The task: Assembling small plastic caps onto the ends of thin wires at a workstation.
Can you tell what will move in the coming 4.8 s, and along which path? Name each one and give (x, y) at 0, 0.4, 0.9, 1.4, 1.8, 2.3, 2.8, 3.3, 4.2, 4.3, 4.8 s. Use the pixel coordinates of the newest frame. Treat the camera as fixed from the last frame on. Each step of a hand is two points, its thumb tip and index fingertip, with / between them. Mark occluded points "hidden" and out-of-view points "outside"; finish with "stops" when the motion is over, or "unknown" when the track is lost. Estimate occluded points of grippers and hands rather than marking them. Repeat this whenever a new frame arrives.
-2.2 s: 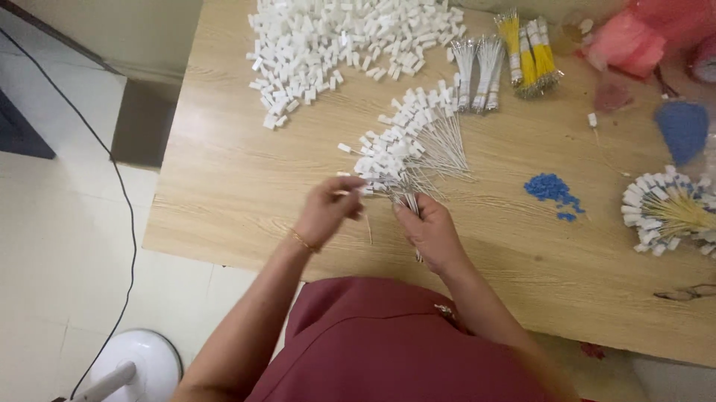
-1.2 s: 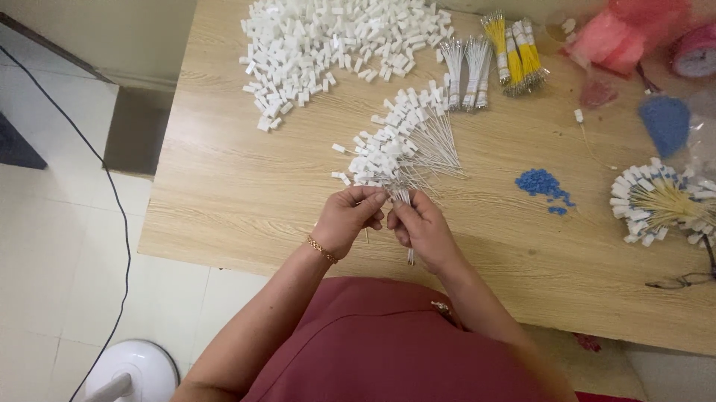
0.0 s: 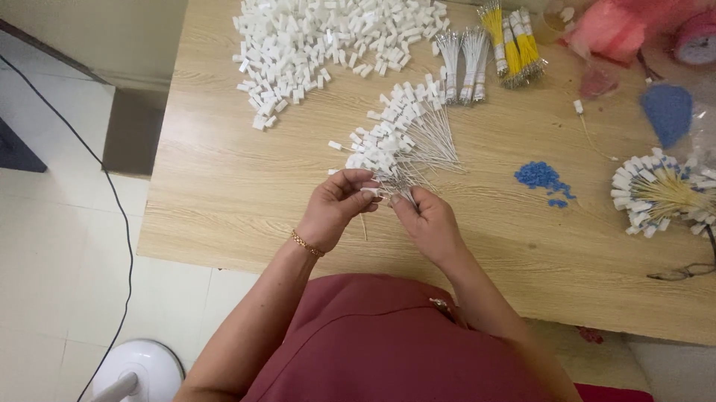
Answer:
bundle of thin white wires: (407, 198) (403, 199) (399, 200) (401, 188) (473, 165) (409, 206) (409, 204) (410, 201) (416, 197) (418, 197) (412, 201)
small white plastic cap: (370, 192) (375, 198) (377, 201) (379, 185) (330, 174) hidden hidden hidden hidden hidden hidden
small white plastic cap: hidden hidden hidden hidden (317, 225) (323, 216) (382, 197) (385, 196) (383, 192) (383, 192) (382, 198)
left hand: (371, 193)/(370, 174) (378, 201)/(377, 181) (377, 205)/(375, 189) (380, 193)/(380, 178) (338, 184)/(338, 167) (324, 219)/(324, 211) (382, 199)/(383, 194) (383, 197)/(384, 196) (382, 196)/(382, 185) stops
right hand: (396, 198)/(402, 216) (392, 200)/(400, 215) (393, 204)/(397, 209) (395, 195)/(399, 204) (471, 154)/(458, 158) (396, 199)/(396, 205) (399, 206)/(400, 208) (397, 201)/(398, 206) (393, 192)/(401, 200) (395, 195)/(400, 199) (395, 204)/(401, 202)

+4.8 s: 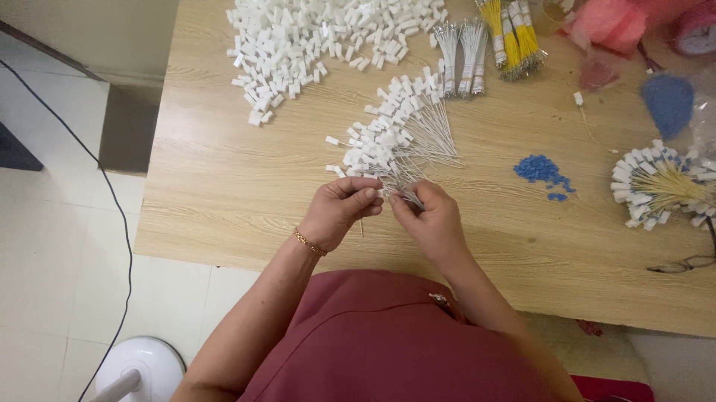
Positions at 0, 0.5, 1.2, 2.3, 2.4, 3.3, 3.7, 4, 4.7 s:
bundle of thin white wires: (411, 197) (409, 194) (410, 189) (415, 175) (416, 177) (414, 193) (419, 190) (414, 193) (420, 193)
small white plastic cap: (380, 193) (381, 189) (370, 179) hidden hidden hidden hidden hidden hidden
left hand: (375, 192)/(377, 184) (373, 186)/(376, 182) (372, 185)/(370, 179) (309, 132)/(309, 125) (345, 153)/(349, 145) (387, 183)/(387, 191) (387, 182)/(388, 189) (388, 181)/(383, 192) (384, 184)/(387, 185)
right hand: (394, 199)/(399, 197) (393, 194)/(398, 192) (402, 181)/(396, 186) (399, 169)/(402, 174) (399, 170)/(401, 175) (396, 192)/(401, 205) (405, 186)/(404, 200) (399, 188)/(400, 201) (392, 192)/(397, 192)

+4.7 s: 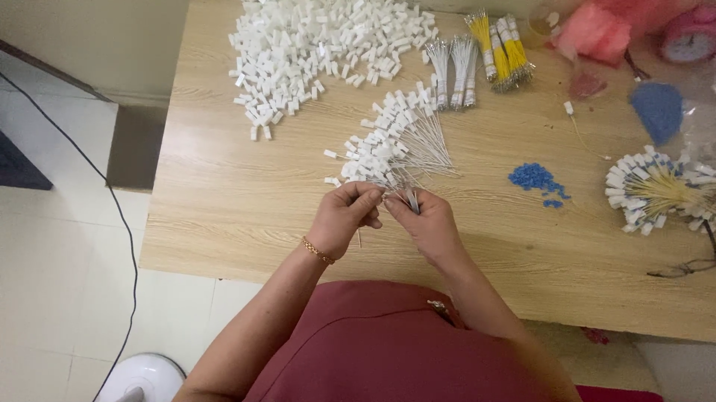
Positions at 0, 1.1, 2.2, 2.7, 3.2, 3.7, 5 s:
bundle of thin white wires: (412, 201) (412, 200) (405, 199) (399, 195) (451, 151) (421, 169) (413, 199)
small white plastic cap: hidden hidden hidden hidden hidden (266, 120) (384, 199)
left hand: (377, 194)/(381, 194) (366, 184)/(375, 182) (369, 183)/(374, 187) (374, 184)/(375, 189) (338, 156)/(330, 151) (269, 128)/(263, 121) (378, 188)/(385, 182)
right hand: (385, 200)/(389, 200) (397, 202)/(402, 200) (390, 205)/(396, 199) (390, 198)/(396, 202) (442, 144)/(432, 142) (403, 162)/(405, 167) (388, 195)/(393, 200)

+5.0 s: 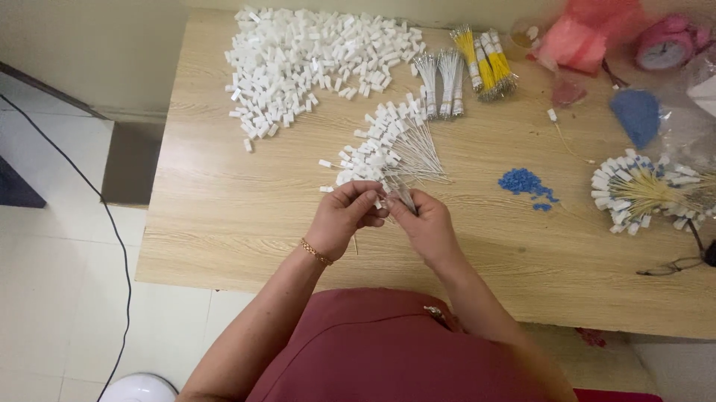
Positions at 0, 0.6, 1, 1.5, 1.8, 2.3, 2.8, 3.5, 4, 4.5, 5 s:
bundle of thin white wires: (407, 202) (407, 201) (401, 203) (394, 200) (409, 189) (415, 170) (408, 183) (402, 203) (407, 202) (410, 201) (401, 203)
small white plastic cap: hidden hidden hidden hidden hidden (243, 137) (289, 161) (382, 209) (383, 208) (372, 197) (375, 199)
left hand: (373, 193)/(380, 188) (362, 185)/(367, 182) (372, 187)/(373, 191) (370, 188)/(368, 193) (363, 189)/(356, 187) (252, 138)/(236, 131) (267, 151)/(265, 148) (379, 202)/(380, 198) (380, 200)/(381, 197) (366, 187)/(368, 182) (366, 186)/(373, 190)
right hand: (383, 200)/(387, 204) (392, 200)/(399, 199) (386, 202)/(392, 203) (385, 202)/(390, 211) (405, 180)/(395, 184) (408, 166)/(406, 173) (398, 173)/(398, 181) (392, 204)/(394, 212) (391, 206)/(393, 203) (395, 205)/(401, 212) (389, 203)/(393, 208)

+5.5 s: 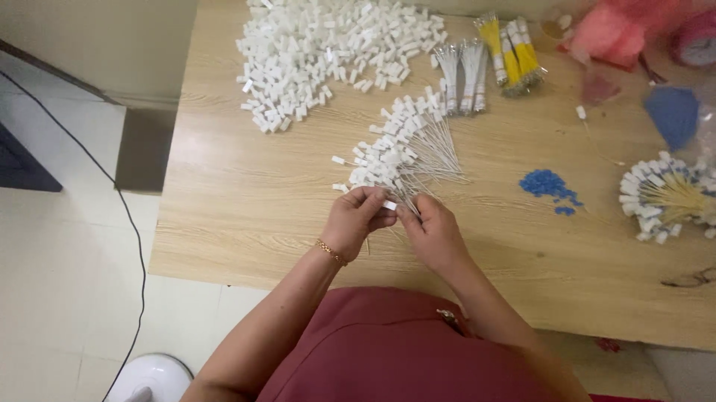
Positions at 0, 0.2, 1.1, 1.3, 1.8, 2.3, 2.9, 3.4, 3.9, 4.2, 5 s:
bundle of thin white wires: (411, 205) (410, 194) (439, 174) (438, 170) (435, 191) (435, 209) (429, 213) (425, 213) (423, 213) (421, 212) (415, 202)
small white plastic cap: hidden hidden hidden hidden (381, 178) (393, 204) (384, 199) (383, 199) (384, 202) (387, 202) (388, 197)
left hand: (384, 192)/(385, 197) (382, 185)/(383, 187) (326, 99)/(321, 96) (329, 98)/(323, 92) (383, 186)/(377, 171) (390, 204)/(390, 198) (381, 204)/(381, 192) (375, 198)/(377, 185) (381, 207)/(377, 186) (386, 206)/(382, 188) (388, 200)/(384, 185)
right hand: (400, 208)/(409, 217) (393, 198)/(399, 214) (424, 161)/(424, 175) (428, 161)/(429, 175) (413, 188)/(414, 184) (421, 195)/(414, 201) (409, 210)/(408, 210) (408, 208)/(409, 218) (404, 209)/(412, 222) (405, 206)/(407, 223) (403, 198)/(411, 213)

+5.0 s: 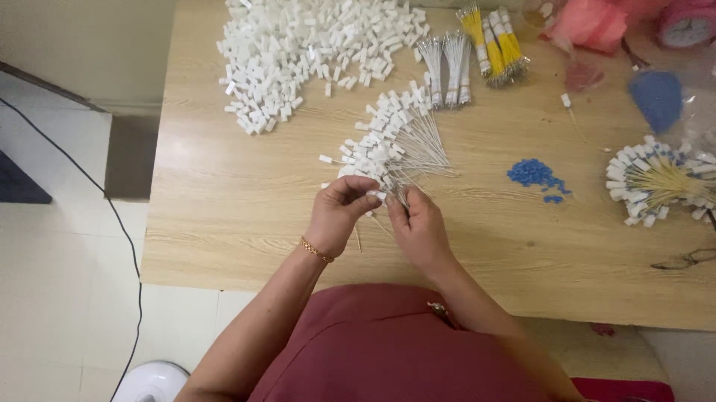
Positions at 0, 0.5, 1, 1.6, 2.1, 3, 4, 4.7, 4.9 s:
bundle of thin white wires: (403, 199) (454, 194) (455, 201) (449, 193) (447, 174) (422, 204) (416, 232) (398, 198) (395, 190)
small white plastic cap: hidden hidden hidden hidden hidden (374, 180) (371, 207) (371, 187) (371, 183)
left hand: (377, 198)/(372, 183) (360, 195)/(367, 187) (391, 209)/(395, 207) (370, 192)/(374, 180) (332, 90)/(324, 87) (361, 172)/(368, 171) (357, 197)/(365, 197) (362, 178)/(362, 184) (362, 175)/(361, 180)
right hand: (391, 196)/(400, 211) (446, 181)/(437, 185) (450, 187)/(438, 190) (440, 183)/(432, 183) (432, 171)/(431, 177) (400, 201)/(406, 203) (395, 232)/(405, 234) (385, 198)/(390, 203) (387, 190)/(390, 194)

